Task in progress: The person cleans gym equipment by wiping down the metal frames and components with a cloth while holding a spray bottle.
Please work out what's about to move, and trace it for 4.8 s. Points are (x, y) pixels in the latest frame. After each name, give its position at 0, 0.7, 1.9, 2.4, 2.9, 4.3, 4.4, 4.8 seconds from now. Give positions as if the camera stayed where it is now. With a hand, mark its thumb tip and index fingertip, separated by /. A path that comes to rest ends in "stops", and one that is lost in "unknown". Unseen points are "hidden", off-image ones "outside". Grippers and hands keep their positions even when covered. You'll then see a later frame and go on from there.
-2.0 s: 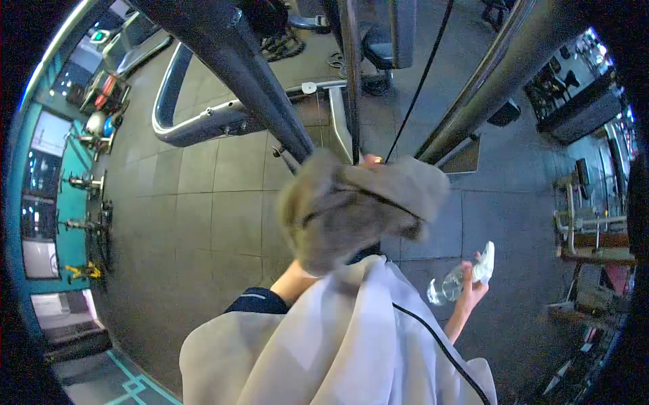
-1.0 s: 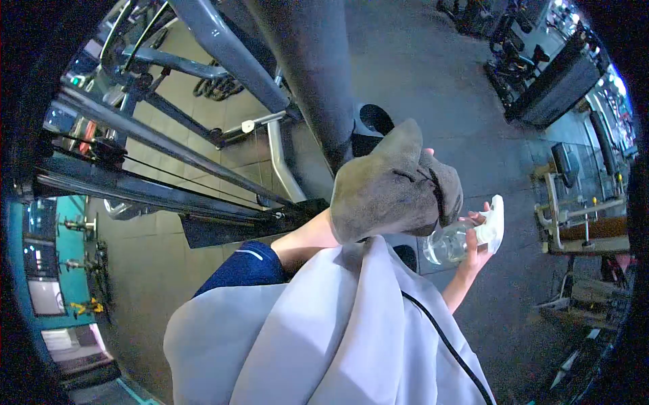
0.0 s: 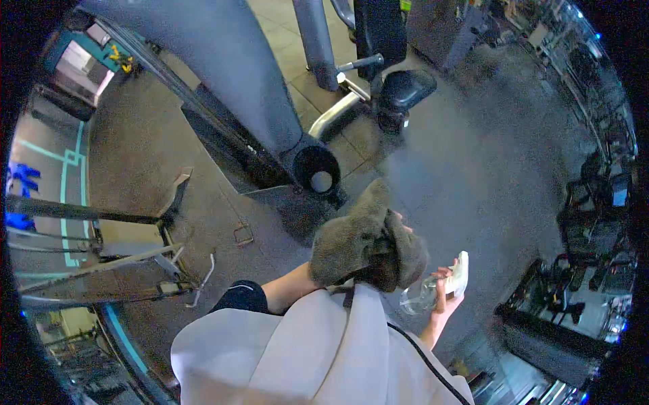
gray cleaning cloth: (365, 243) (371, 126) (231, 62) (213, 60) (222, 71) (226, 65) (229, 58) (252, 49)
clear spray bottle with white trigger: (434, 289) (455, 142) (303, 31) (254, 29) (244, 21) (221, 25) (232, 21) (322, 16)
left hand: (378, 233)/(399, 217) (380, 115)/(374, 109) (209, 59)/(204, 57) (201, 55)/(201, 53) (223, 62)/(217, 61) (207, 46)/(209, 45) (210, 42)/(211, 42) (250, 50)/(243, 48)
right hand: (438, 280)/(457, 260) (452, 131)/(454, 113) (300, 42)/(283, 26) (250, 40)/(243, 21) (236, 24)/(247, 13) (219, 33)/(212, 19) (230, 30)/(218, 16) (327, 27)/(294, 4)

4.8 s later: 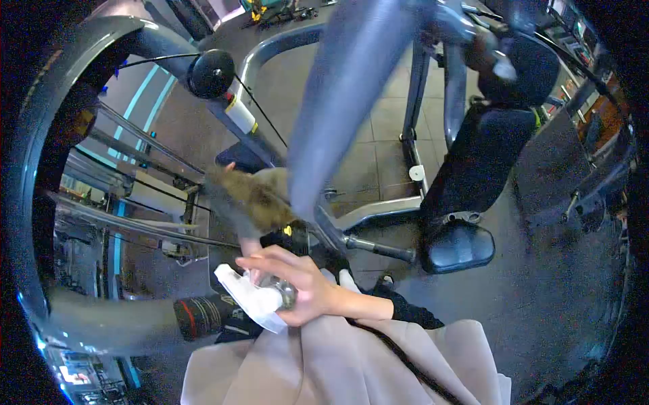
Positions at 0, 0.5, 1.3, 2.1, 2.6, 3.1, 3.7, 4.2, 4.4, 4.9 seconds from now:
gray cleaning cloth: (251, 197) (304, 352) (410, 331) (407, 245) (402, 194) (360, 166) (331, 173) (328, 179) (326, 181) (328, 160)
clear spray bottle with white trigger: (266, 297) (440, 340) (506, 252) (493, 216) (464, 176) (420, 161) (376, 127) (305, 112) (293, 110) (283, 104)
left hand: (245, 204)/(247, 187) (271, 341)/(271, 312) (428, 315)/(422, 300) (413, 233)/(410, 219) (404, 178)/(395, 176) (366, 150)/(353, 155) (346, 151)/(332, 153) (338, 160)/(324, 156) (333, 156)/(321, 147) (308, 163)/(311, 143)
right hand: (266, 310)/(242, 261) (434, 354)/(436, 314) (508, 253)/(509, 220) (488, 215)/(491, 187) (457, 175)/(454, 149) (413, 164)/(413, 145) (369, 126)/(372, 115) (293, 102)/(289, 103) (278, 102)/(275, 103) (269, 96)/(267, 97)

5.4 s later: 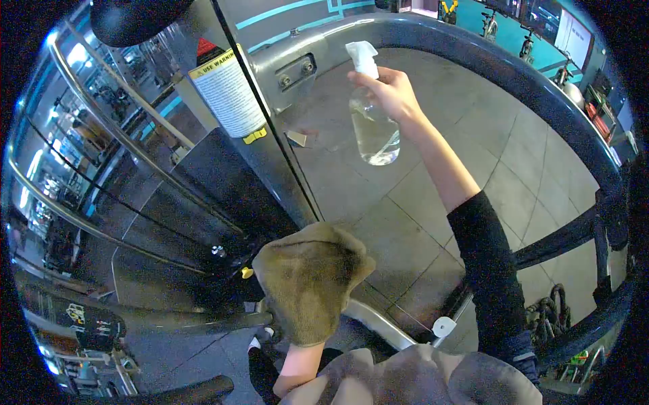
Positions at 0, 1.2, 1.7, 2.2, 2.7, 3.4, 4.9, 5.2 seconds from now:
gray cleaning cloth: (310, 280) (315, 222) (288, 79) (351, 67) (331, 214) (311, 275) (324, 68) (286, 72)
clear spray bottle with white trigger: (372, 113) (419, 100) (557, 135) (555, 197) (382, 247) (343, 302) (334, 305) (327, 302)
left hand: (304, 260)/(327, 233) (377, 238)/(334, 206) (328, 66)/(297, 35) (359, 73)/(369, 40) (322, 219)/(331, 205) (363, 337)/(313, 295) (362, 327)/(336, 286) (352, 323)/(332, 283)
right hand: (351, 76)/(358, 81) (413, 64)/(424, 55) (574, 112)/(570, 101) (575, 179)/(573, 161) (371, 254)/(394, 182) (326, 317)/(359, 262) (306, 66)/(316, 43) (275, 61)/(299, 36)

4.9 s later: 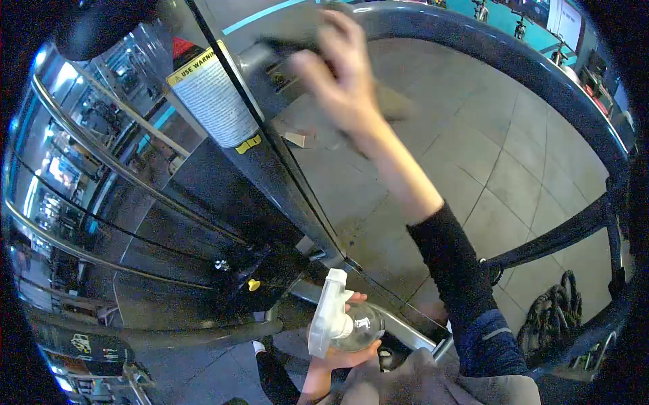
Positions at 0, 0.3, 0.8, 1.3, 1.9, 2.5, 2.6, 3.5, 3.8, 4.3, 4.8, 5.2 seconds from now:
gray cleaning cloth: (319, 61) (277, 69) (343, 97) (575, 121) (580, 150) (580, 147) (577, 143) (578, 143) (575, 135) (577, 130) (580, 128) (578, 124)
clear spray bottle with white trigger: (348, 324) (340, 319) (344, 319) (332, 335) (424, 321) (410, 109) (404, 61) (385, 42) (384, 39) (385, 32) (388, 29) (387, 24)
left hand: (379, 343)/(349, 305) (368, 339)/(344, 298) (370, 346)/(345, 301) (367, 355)/(333, 315) (425, 342)/(430, 308) (431, 154)/(411, 98) (431, 95)/(401, 44) (413, 27)/(387, 12) (407, 33)/(376, 9) (403, 35)/(383, 13) stops
right hand: (299, 60)/(308, 32) (263, 58)/(289, 28) (338, 31)/(346, 29) unknown

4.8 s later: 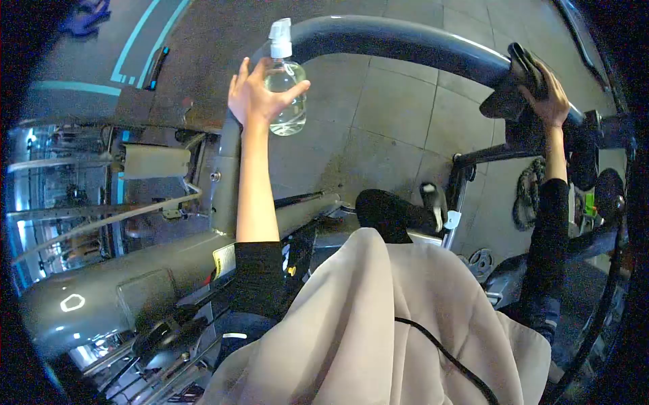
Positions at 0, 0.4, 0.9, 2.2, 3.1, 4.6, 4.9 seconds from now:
gray cleaning cloth: (515, 93) (512, 92) (515, 103) (375, 139) (323, 156) (260, 120) (246, 204)
clear spray bottle with white trigger: (285, 88) (282, 87) (306, 155) (274, 227) (276, 256) (310, 258) (312, 256)
left hand: (304, 84)/(272, 62) (302, 87)/(272, 66) (335, 161)/(304, 138) (274, 211)/(255, 207) (278, 245)/(262, 241) (318, 255)/(299, 242) (321, 252)/(303, 240)
right hand: (524, 81)/(537, 61) (522, 85)/(535, 64) (528, 78)/(536, 63) (409, 123)/(390, 90) (332, 137)/(313, 106) (264, 101)/(235, 83) (256, 211)/(225, 213)

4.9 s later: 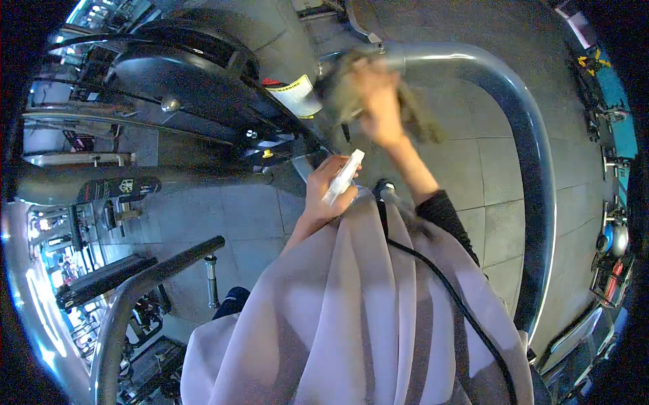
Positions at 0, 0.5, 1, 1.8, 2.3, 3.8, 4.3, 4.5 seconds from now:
gray cleaning cloth: (365, 91) (340, 113) (406, 135) (389, 131) (427, 132) (408, 163) (460, 114) (435, 62)
clear spray bottle with white trigger: (343, 180) (331, 181) (337, 181) (329, 184) (335, 181) (348, 162) (339, 170) (333, 173)
left hand: (351, 187)/(356, 164) (339, 187)/(342, 165) (344, 190)/(350, 167) (336, 190)/(342, 166) (341, 189)/(350, 165) (353, 170)/(366, 151) (346, 179)/(359, 153) (339, 181)/(353, 154)
right hand: (358, 103)/(348, 72) (357, 117)/(338, 98) (429, 123)/(432, 110) (404, 132)/(413, 107) (439, 123)/(430, 114) (442, 182)/(437, 175) (437, 108)/(460, 83) (381, 65)/(394, 45)

